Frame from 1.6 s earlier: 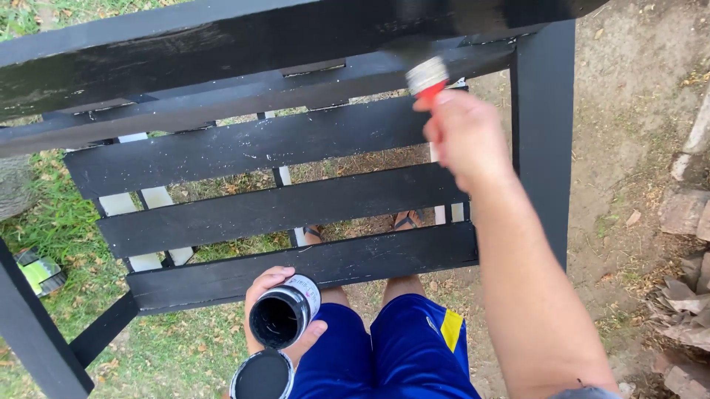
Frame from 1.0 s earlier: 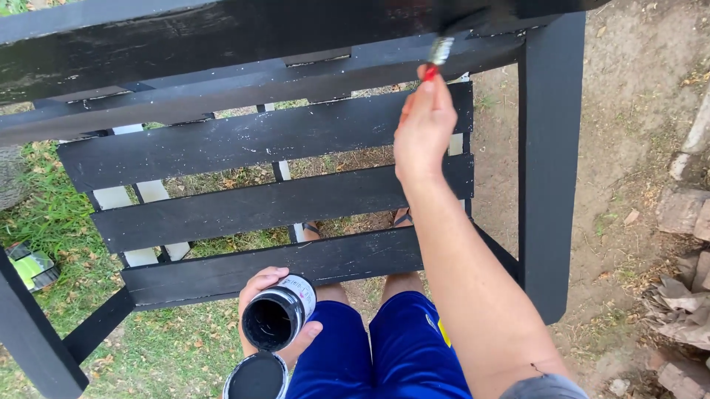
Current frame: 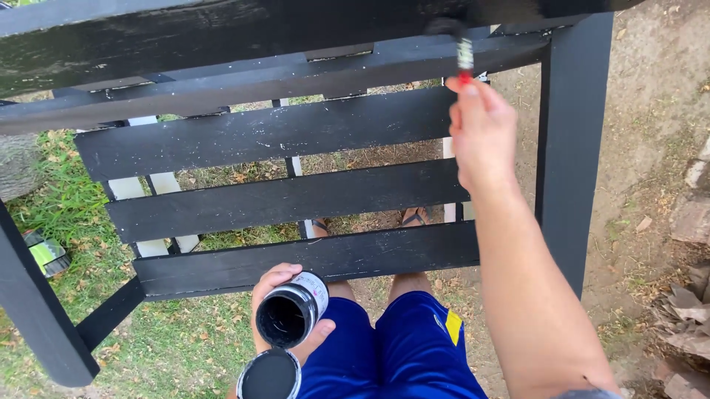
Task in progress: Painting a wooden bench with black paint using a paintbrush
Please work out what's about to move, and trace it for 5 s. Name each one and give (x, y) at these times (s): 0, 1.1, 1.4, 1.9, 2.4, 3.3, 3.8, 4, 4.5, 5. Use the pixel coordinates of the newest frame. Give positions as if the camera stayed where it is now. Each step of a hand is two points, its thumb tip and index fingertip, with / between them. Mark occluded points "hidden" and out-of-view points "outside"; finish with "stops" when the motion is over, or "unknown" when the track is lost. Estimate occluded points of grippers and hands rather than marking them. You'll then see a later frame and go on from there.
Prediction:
red-handled paintbrush: (465, 64) (546, 106) (403, 76) (526, 67) (360, 82) (373, 103) (653, 82) (496, 67) (664, 60) (487, 98)
small black paint can with attached lid: (290, 314) (278, 314) (277, 312) (273, 321) (280, 317) (290, 311) (302, 306) stops
left hand: (331, 321)/(289, 276) (320, 321)/(277, 276) (318, 323)/(275, 279) (315, 326)/(273, 282) (321, 325)/(279, 281) (331, 320)/(289, 275) (345, 316)/(304, 271) stops
right hand: (468, 90)/(447, 85) (537, 121)/(518, 104) (404, 102)/(406, 126) (513, 94)/(524, 117) (357, 113)/(351, 117) (388, 125)/(383, 119) (636, 95)/(609, 83) (507, 92)/(482, 86) (645, 79)/(637, 101) (488, 120)/(494, 145)

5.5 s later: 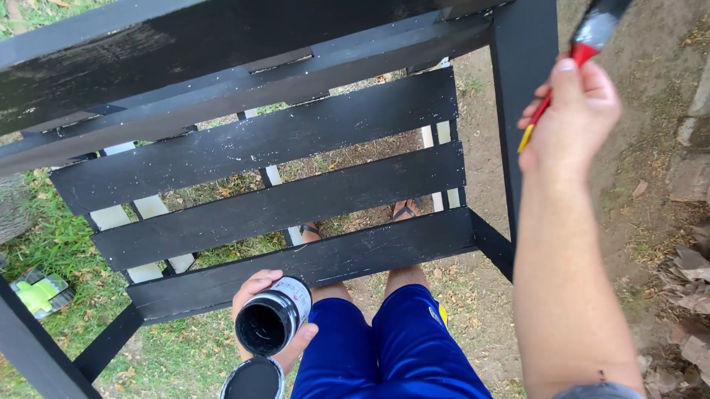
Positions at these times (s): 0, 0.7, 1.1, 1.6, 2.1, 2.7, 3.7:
red-handled paintbrush: (580, 53) (578, 34) (412, 69) (439, 52) (389, 58) (368, 210) (648, 350)
small black paint can with attached lid: (271, 319) (273, 320) (278, 319) (279, 322) (248, 339) (196, 369) outside
left hand: (315, 324)/(269, 282) (316, 324)/(271, 282) (322, 324)/(276, 280) (322, 329)/(276, 286) (291, 342)/(242, 303) (236, 371)/(187, 332) outside
right hand: (558, 65)/(548, 68) (564, 54)/(558, 59) (429, 95)/(405, 95) (440, 79)/(419, 88) (383, 85)/(365, 91) (364, 222)/(364, 224) outside/(625, 345)

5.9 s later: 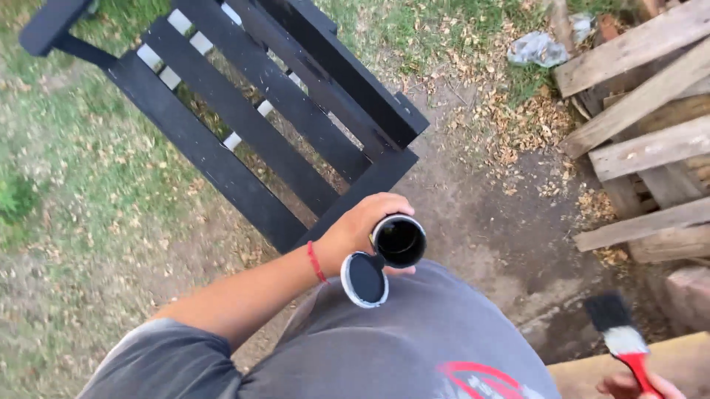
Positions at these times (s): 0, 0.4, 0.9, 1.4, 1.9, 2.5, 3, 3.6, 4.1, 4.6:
red-handled paintbrush: (628, 349) (536, 131) (510, 67) (496, 6) outside outside outside outside outside outside
small black paint can with attached lid: (397, 242) (401, 217) (513, 284) (483, 196) (468, 155) (538, 58) (540, 92) (532, 95) (527, 88) (525, 84)
left hand: (413, 275)/(410, 217) (433, 223)/(396, 187) (536, 262)/(483, 266) (514, 179)/(461, 181) (487, 128)/(437, 147) (541, 29)/(497, 71) (551, 65)/(507, 102) (542, 65)/(498, 104) (538, 58)/(496, 98) (532, 56)/(489, 96)
right hand: (651, 384)/(630, 360) (547, 130)/(531, 128) (515, 63)/(503, 67) outside/(498, 7) outside outside outside outside outside outside

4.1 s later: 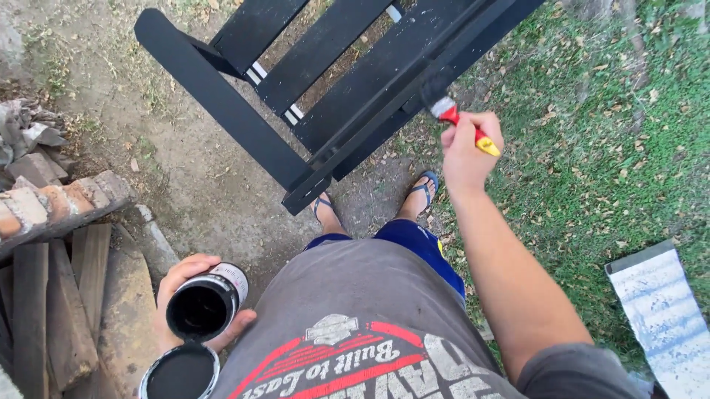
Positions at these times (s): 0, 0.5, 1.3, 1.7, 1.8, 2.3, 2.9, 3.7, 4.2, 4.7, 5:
red-handled paintbrush: (454, 116) (432, 139) (482, 90) (441, 143) (470, 115) (456, 108) (439, 115) (460, 116) (426, 133) (400, 157) (420, 128)
small black paint can with attached lid: (206, 304) (206, 302) (208, 310) (203, 312) (204, 312) (205, 307) (200, 307) (204, 292) (198, 290) (191, 296) (181, 303)
left hand: (251, 316)/(205, 272) (251, 311)/(206, 265) (256, 318)/(209, 272) (250, 321)/(201, 276) (251, 320)/(202, 276) (251, 317)/(202, 272) (247, 312)/(199, 270) (251, 300)/(202, 256) (244, 301)/(195, 255) (238, 305)/(188, 261) (228, 312)/(181, 268)
right hand: (464, 120)/(457, 124) (444, 137)/(437, 141) (477, 103)/(473, 101) (445, 154)/(440, 153) (470, 126)/(466, 124) (472, 106)/(465, 109) (443, 113)/(436, 125) (468, 116)/(460, 124) (434, 132)/(427, 142) (413, 152)/(406, 158) (428, 137)/(422, 138)

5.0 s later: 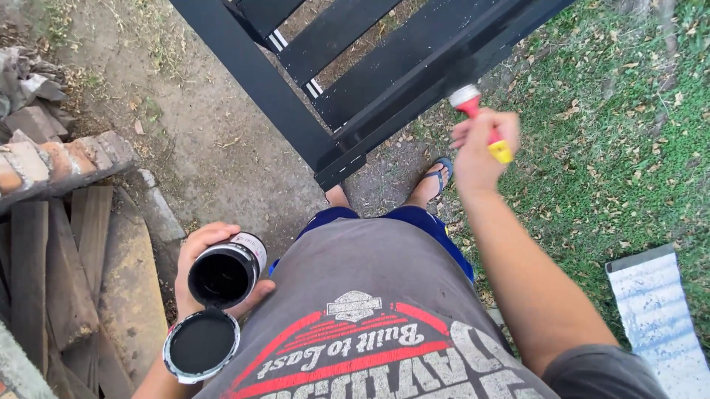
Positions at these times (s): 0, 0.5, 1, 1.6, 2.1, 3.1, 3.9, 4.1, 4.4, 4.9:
red-handled paintbrush: (475, 112) (471, 117) (419, 178) (381, 189) (434, 137) (326, 210) (322, 211) (346, 209) (419, 197) (376, 204)
small black paint can with attached lid: (226, 274) (199, 269) (167, 256) (162, 249) (159, 251) (170, 245) (172, 248) (167, 246) (176, 243) (194, 239)
left hand: (271, 286)/(227, 238) (240, 285)/(201, 235) (209, 274)/(173, 223) (207, 271)/(166, 220) (202, 272)/(165, 221) (211, 267)/(173, 217) (215, 267)/(180, 218) (210, 265)/(174, 216) (216, 265)/(182, 215) (235, 264)/(200, 211)
right hand: (482, 122)/(476, 122) (476, 126)/(472, 127) (432, 183)/(426, 183) (392, 178)/(386, 186) (436, 143)/(425, 150) (329, 207)/(326, 212) (318, 211)/(319, 217) (348, 209)/(347, 216) (414, 202)/(411, 203) (379, 212)/(383, 219)

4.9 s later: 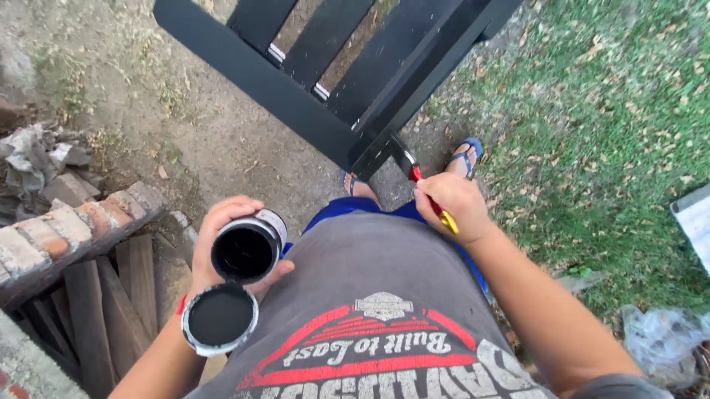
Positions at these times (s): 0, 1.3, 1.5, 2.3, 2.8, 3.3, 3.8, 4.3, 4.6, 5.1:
red-handled paintbrush: (419, 181) outside outside outside hidden hidden outside outside outside outside
small black paint can with attached lid: (248, 248) outside outside outside outside outside outside outside outside (575, 41)
left hand: (295, 268)/(248, 218) outside outside outside outside outside outside outside (671, 17)/outside (630, 71)/outside

